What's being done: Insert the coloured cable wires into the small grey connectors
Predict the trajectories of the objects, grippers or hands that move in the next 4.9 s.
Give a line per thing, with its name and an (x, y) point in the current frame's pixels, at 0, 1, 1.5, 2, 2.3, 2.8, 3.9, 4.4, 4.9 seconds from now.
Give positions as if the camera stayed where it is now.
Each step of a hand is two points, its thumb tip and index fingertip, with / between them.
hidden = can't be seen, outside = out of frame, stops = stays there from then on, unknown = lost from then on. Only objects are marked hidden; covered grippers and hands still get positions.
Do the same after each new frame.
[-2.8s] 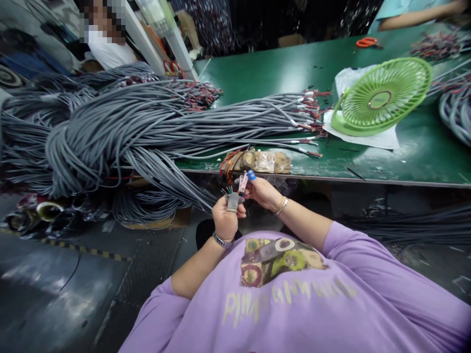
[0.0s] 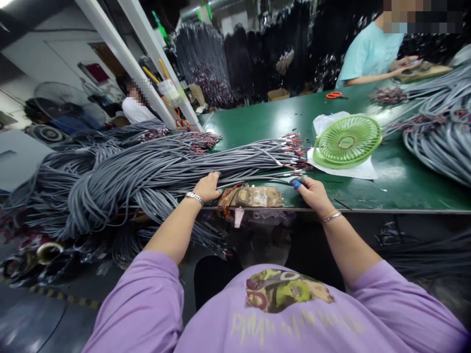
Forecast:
bunch of grey cables with coloured wires: (254, 179) (215, 153) (259, 199) (265, 213) (191, 242) (211, 241) (240, 243) (218, 251) (223, 246)
left hand: (219, 189)/(220, 176) (179, 158)/(178, 156) (226, 189)/(227, 174) (245, 229)/(245, 219) (204, 249)/(214, 253) (224, 257)/(230, 262) (251, 265)/(248, 236) (234, 257)/(237, 262) (237, 249)/(237, 258)

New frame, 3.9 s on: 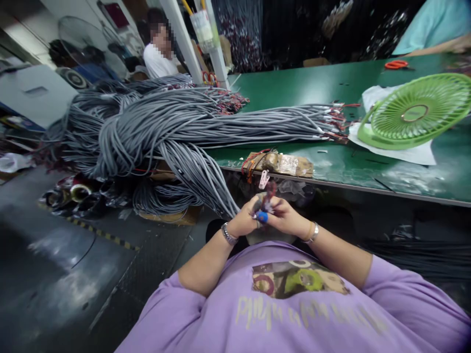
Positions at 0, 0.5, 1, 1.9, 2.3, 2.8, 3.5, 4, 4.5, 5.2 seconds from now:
bunch of grey cables with coloured wires: (261, 204) (238, 207) (244, 204) (245, 204) (242, 203) (241, 204) (241, 203) (241, 203) (237, 201) (245, 192)
left hand: (272, 225)/(271, 200) (255, 215)/(255, 222) (258, 208)/(256, 218) (258, 203)/(255, 210) (257, 204)/(253, 209) (255, 202)/(253, 210) (255, 202)/(253, 210) (256, 203)/(254, 211) (253, 201)/(251, 206) (262, 197)/(258, 202)
right hand: (258, 219)/(258, 216) (248, 207)/(249, 209) (260, 203)/(261, 205) (260, 201)/(264, 203) (256, 201)/(260, 202) (259, 202)/(264, 204) (256, 199)/(259, 201) (255, 195)/(258, 202) (269, 183)/(269, 192) (272, 167)/(260, 180)

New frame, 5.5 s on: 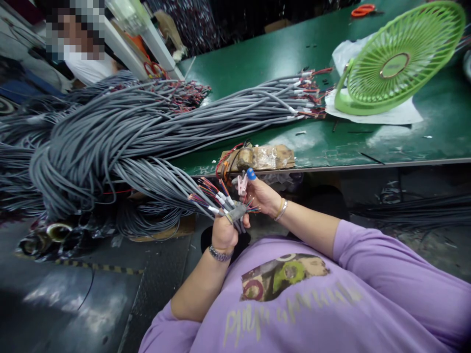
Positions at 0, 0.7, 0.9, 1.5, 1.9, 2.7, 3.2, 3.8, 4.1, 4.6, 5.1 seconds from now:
bunch of grey cables with coloured wires: (223, 205) (220, 208) (221, 207) (218, 211) (218, 210) (223, 214) (230, 214) (221, 215) (218, 214) (221, 209) (219, 213)
left hand: (243, 206)/(241, 211) (240, 205)/(239, 210) (242, 203)/(240, 209) (239, 207)/(237, 211) (239, 204)/(237, 208) (242, 211)/(243, 218) (249, 215)/(250, 223) (239, 210)/(240, 215) (237, 208)/(239, 212) (240, 203)/(242, 208) (239, 208)/(241, 213)
right hand: (248, 165)/(237, 182) (244, 168)/(236, 183) (244, 167)/(238, 183) (243, 176)/(240, 184) (246, 167)/(238, 182) (247, 191)/(249, 201) (243, 210)/(249, 208) (243, 204)/(250, 206) (250, 173)/(247, 190) (248, 165)/(241, 187) (251, 164)/(238, 183)

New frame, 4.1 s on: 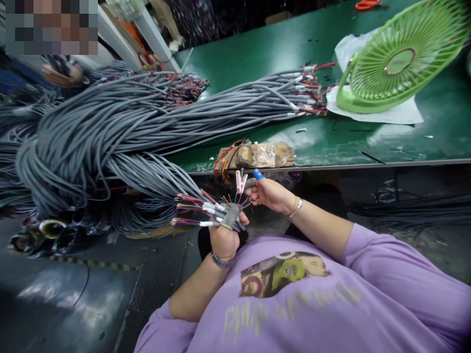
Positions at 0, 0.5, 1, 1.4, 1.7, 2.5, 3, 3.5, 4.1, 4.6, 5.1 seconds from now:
bunch of grey cables with coloured wires: (216, 213) (219, 207) (217, 211) (215, 211) (217, 208) (215, 210) (218, 205) (220, 207) (229, 211) (226, 210) (220, 213)
left hand: (236, 207)/(237, 211) (238, 202)/(240, 206) (237, 206)/(240, 212) (236, 205)/(238, 211) (237, 202)/(238, 209) (235, 208)/(235, 210) (241, 204)/(240, 207) (241, 206)/(240, 210) (250, 213)/(250, 221) (245, 207)/(245, 212) (240, 209)/(243, 215)
right hand: (249, 171)/(246, 188) (247, 163)/(240, 185) (250, 161)/(236, 181) (242, 170)/(237, 183) (242, 164)/(238, 181) (243, 168)/(237, 180) (245, 162)/(235, 183) (250, 162)/(237, 181) (243, 208)/(249, 206) (249, 204)/(251, 202) (237, 203)/(244, 205)

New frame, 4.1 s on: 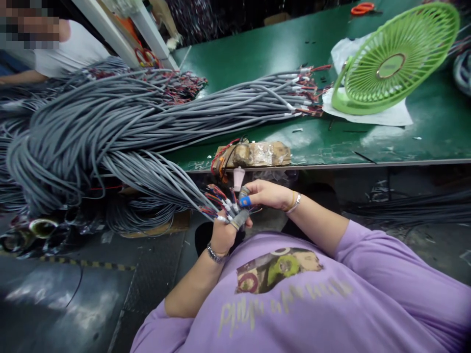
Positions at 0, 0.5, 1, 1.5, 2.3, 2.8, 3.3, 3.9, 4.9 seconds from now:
bunch of grey cables with coloured wires: (226, 209) (223, 208) (218, 210) (214, 211) (213, 212) (212, 213) (213, 212) (215, 211) (214, 204)
left hand: (247, 211)/(247, 219) (242, 205)/(242, 210) (237, 207)/(240, 213) (233, 203)/(236, 211) (231, 204)/(235, 213) (231, 204)/(235, 211) (232, 205)/(235, 211) (234, 205)/(235, 212) (235, 202)/(236, 209)
right hand: (240, 206)/(246, 204) (246, 201)/(248, 200) (234, 200)/(241, 203) (235, 201)/(240, 202) (236, 203)/(240, 203) (239, 204)/(244, 205) (239, 197)/(242, 199) (237, 194)/(245, 197) (240, 172)/(237, 185)

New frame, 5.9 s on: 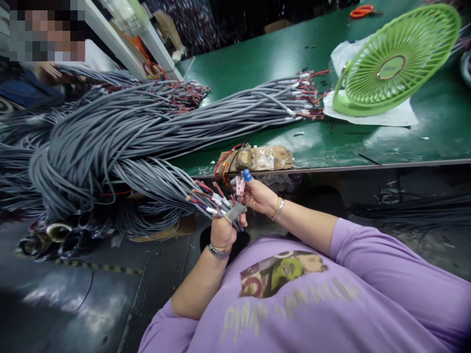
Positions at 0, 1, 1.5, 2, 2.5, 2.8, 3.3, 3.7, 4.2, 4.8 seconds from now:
right hand: (243, 166)/(235, 183) (244, 167)/(235, 183) (244, 168)/(236, 183) (242, 175)/(238, 187) (244, 170)/(237, 186) (242, 169)/(237, 183) (244, 170)/(236, 183) (241, 175)/(236, 183) (245, 176)/(248, 186) (243, 170)/(239, 182)

